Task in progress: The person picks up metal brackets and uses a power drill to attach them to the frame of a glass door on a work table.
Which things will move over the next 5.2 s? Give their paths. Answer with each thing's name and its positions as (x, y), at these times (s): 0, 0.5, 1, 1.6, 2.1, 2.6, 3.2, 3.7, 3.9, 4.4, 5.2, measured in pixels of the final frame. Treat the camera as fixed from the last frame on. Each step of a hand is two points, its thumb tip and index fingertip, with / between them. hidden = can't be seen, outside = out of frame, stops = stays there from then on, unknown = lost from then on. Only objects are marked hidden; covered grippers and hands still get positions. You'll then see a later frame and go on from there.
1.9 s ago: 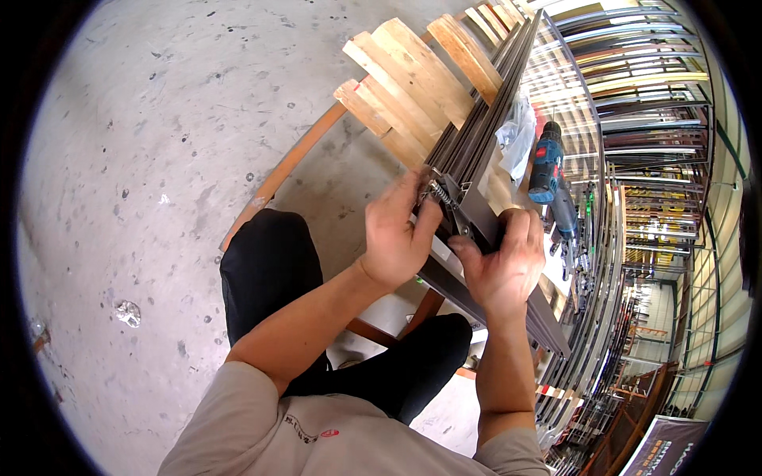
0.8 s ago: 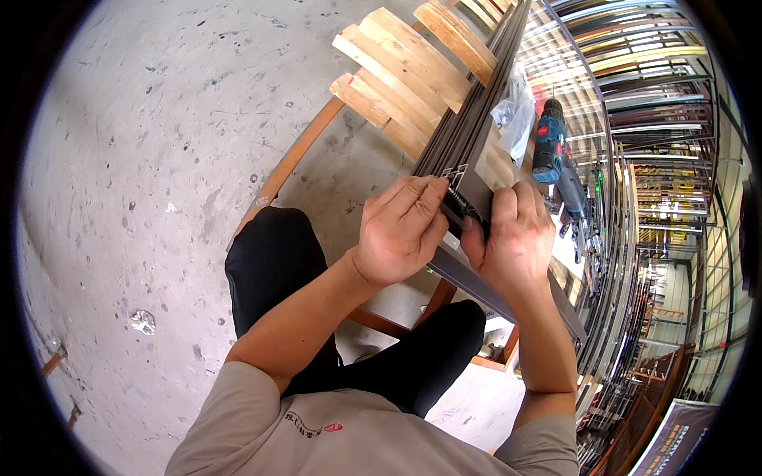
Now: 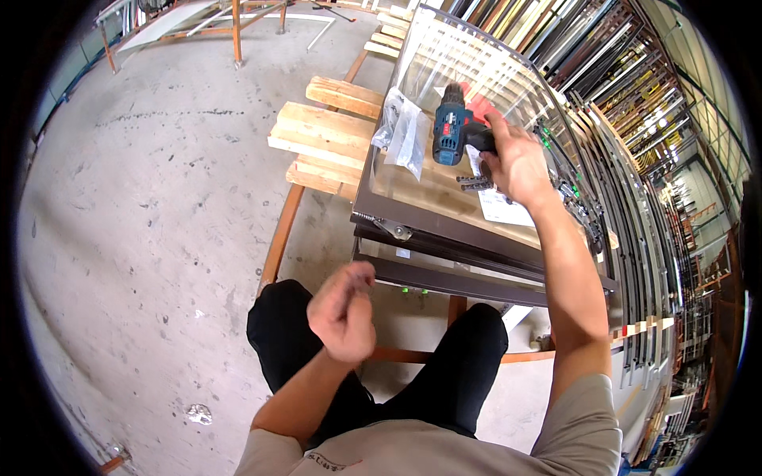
blue cordless power drill: (450, 131) (230, 289) (226, 272) (242, 257) (244, 256) (241, 255) (232, 227) (231, 177) (232, 179) (248, 172) (266, 166)
left hand: (352, 293)/(366, 267) (273, 313)/(280, 245) (243, 300)/(258, 270) (260, 284)/(271, 262) (257, 288)/(273, 261) (256, 285)/(269, 261) (241, 260)/(257, 240) (223, 213)/(251, 210) (221, 215)/(249, 211) (230, 212)/(260, 197) (230, 218)/(259, 195)
right hand: (490, 153)/(494, 116) (303, 323)/(311, 290) (365, 222)/(390, 196) (371, 220)/(390, 193) (371, 219)/(390, 193) (370, 219)/(390, 194) (371, 220)/(389, 193) (374, 218)/(389, 192) (373, 216)/(389, 191) (377, 214)/(394, 188) (373, 214)/(402, 185)

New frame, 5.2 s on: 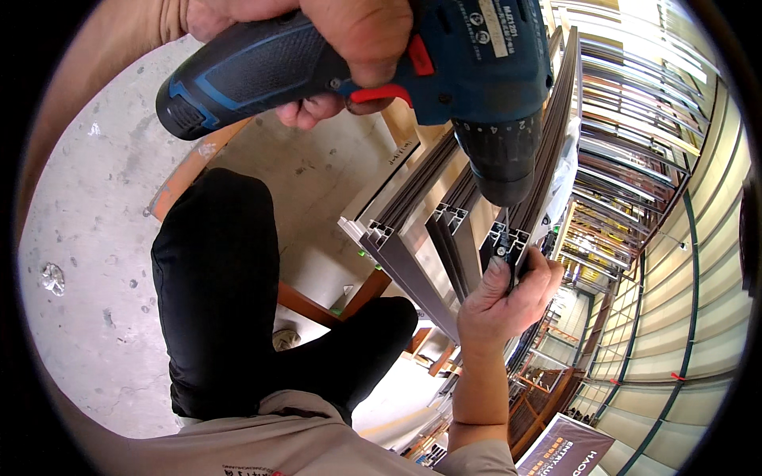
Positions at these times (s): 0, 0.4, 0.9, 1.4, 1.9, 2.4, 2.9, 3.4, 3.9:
blue cordless power drill: (470, 54) (462, 56) (473, 65) (525, 93) (515, 9) hidden (149, 72) (97, 133) (108, 176)
small silver metal bracket: hidden hidden hidden hidden hidden hidden hidden (503, 335) (459, 345)
left hand: (311, 56)/(379, 58) (311, 44)/(379, 43) (315, 70)/(388, 61) (315, 66)/(383, 59) (247, 5)/(306, 0) (104, 39)/(131, 11) (140, 69)/(150, 58) (124, 82)/(123, 73) (116, 115)/(113, 109)
right hand: (497, 258)/(531, 246) (492, 259)/(530, 246) (499, 260)/(530, 247) (500, 264)/(537, 254) (458, 234)/(506, 231) (527, 275)/(543, 274) (534, 260)/(530, 257) (497, 338)/(500, 336) (450, 353)/(467, 350)

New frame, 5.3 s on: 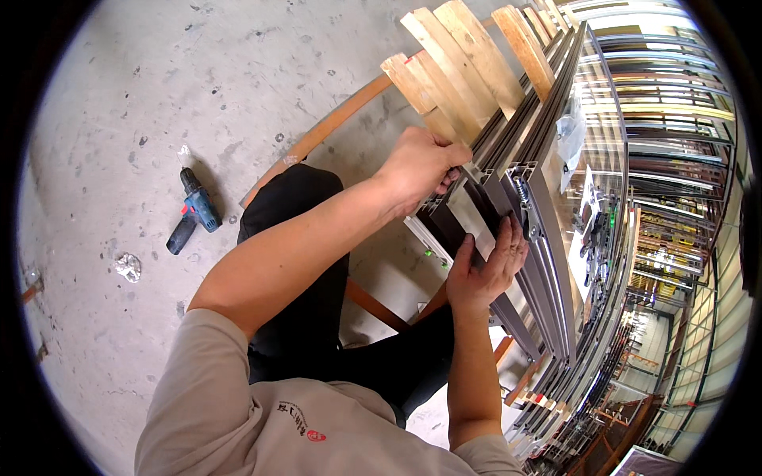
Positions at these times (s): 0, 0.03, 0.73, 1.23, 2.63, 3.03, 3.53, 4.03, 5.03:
blue cordless power drill: (200, 209) (200, 209) (200, 209) (200, 209) (200, 209) (200, 209) (199, 205) (230, 113) (377, 129)
left hand: (468, 154)/(462, 169) (469, 153)/(462, 169) (473, 151)/(468, 167) (473, 156)/(455, 177) (415, 178)/(424, 155) (198, 225)/(182, 199) (193, 224)/(183, 206) (203, 163)/(218, 132) (316, 175)/(353, 166)
right hand: (473, 236)/(511, 216) (474, 236)/(511, 216) (474, 234)/(511, 215) (475, 232)/(511, 215) (471, 226)/(512, 210) (462, 181)/(508, 178) (472, 179)/(504, 182) (471, 182)/(501, 182) (467, 178)/(497, 179)

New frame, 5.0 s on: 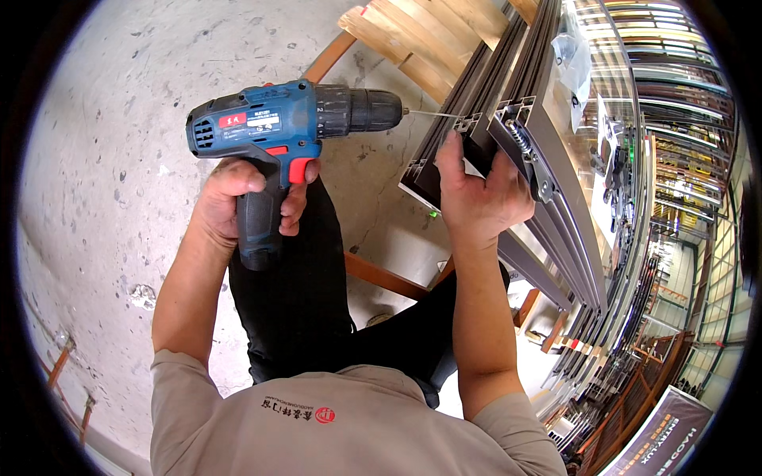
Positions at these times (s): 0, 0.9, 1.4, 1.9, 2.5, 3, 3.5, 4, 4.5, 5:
blue cordless power drill: (262, 121) (267, 121) (269, 121) (273, 118) (271, 97) (290, 36) (286, 42) (291, 52) (296, 53) (303, 32)
left hand: (257, 179)/(309, 149) (256, 175)/(308, 155) (255, 174)/(305, 154) (259, 173)/(308, 156) (251, 151)/(304, 146) (243, 68)/(298, 109) (250, 57)/(288, 114) (253, 62)/(295, 117) (255, 67)/(299, 116) (248, 73)/(292, 104)
right hand: (452, 130)/(490, 125) (452, 131)/(489, 126) (451, 131)/(489, 126) (452, 130)/(491, 124) (454, 130)/(502, 120) (456, 135)/(509, 120) (457, 134)/(507, 123) (456, 136)/(504, 123) (456, 137)/(508, 121) (438, 139)/(478, 147)

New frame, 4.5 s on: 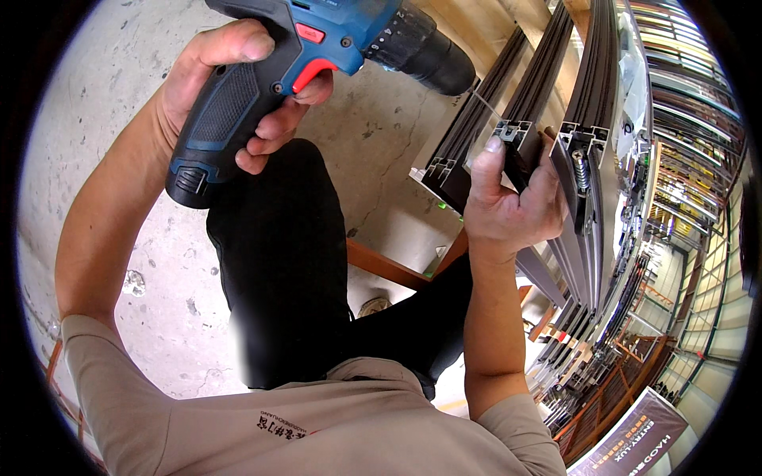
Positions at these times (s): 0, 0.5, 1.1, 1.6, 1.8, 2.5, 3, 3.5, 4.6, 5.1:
blue cordless power drill: (321, 19) outside outside (146, 156) (157, 194) (172, 236) stops
dark gray hinged metal bracket: hidden hidden (649, 255) (618, 216) (621, 207) (464, 304) (402, 255) (405, 159) hidden hidden
left hand: (254, 36)/(308, 100) (244, 43)/(300, 83) (194, 2)/outside (138, 172)/(132, 167) (153, 209)/(147, 205) (212, 156)/(206, 136) (413, 233)/(392, 245) (398, 118)/(391, 144) (370, 144)/(373, 148) (190, 249)/(163, 229)
right hand: (491, 138)/(549, 130) (467, 137)/(510, 150) (466, 201)/(503, 188) (612, 230)/(621, 225) (613, 227)/(623, 221) (431, 295)/(445, 294) (375, 263)/(412, 220) (454, 212)/(490, 190) (441, 186)/(473, 160) (448, 192)/(475, 162)

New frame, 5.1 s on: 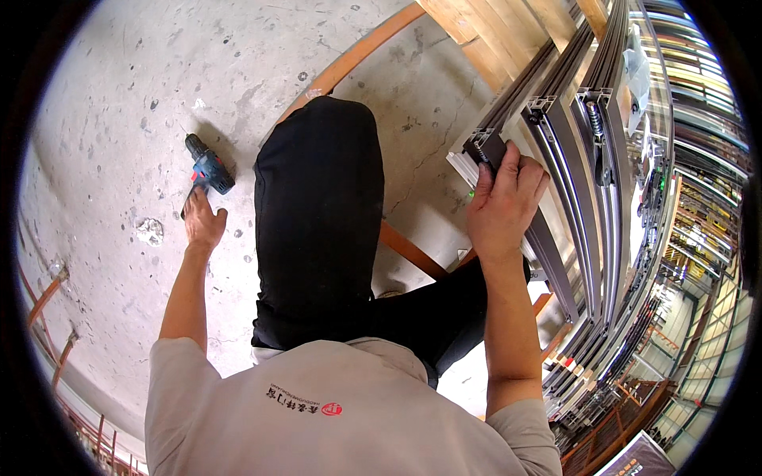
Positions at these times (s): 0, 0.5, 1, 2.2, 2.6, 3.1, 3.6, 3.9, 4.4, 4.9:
blue cordless power drill: (212, 170) (212, 170) (213, 163) (336, 69) (341, 67) (345, 56) (352, 46) (349, 49) (354, 54) (361, 60)
left hand: (219, 208)/(197, 184) (214, 198)/(196, 177) (207, 182)/(195, 170) (310, 105)/(349, 123) (314, 102)/(349, 122) (322, 83)/(351, 113) (329, 66)/(347, 106) (331, 67)/(348, 110) (335, 68)/(356, 112) (341, 71)/(360, 114)
right hand: (485, 170)/(511, 142) (477, 168)/(511, 142) (478, 159)/(512, 142) (472, 160)/(511, 143) (473, 162)/(511, 143) (472, 159)/(511, 143) (471, 157)/(513, 144) (471, 156)/(514, 144) (475, 158)/(518, 144) (480, 160)/(517, 142)

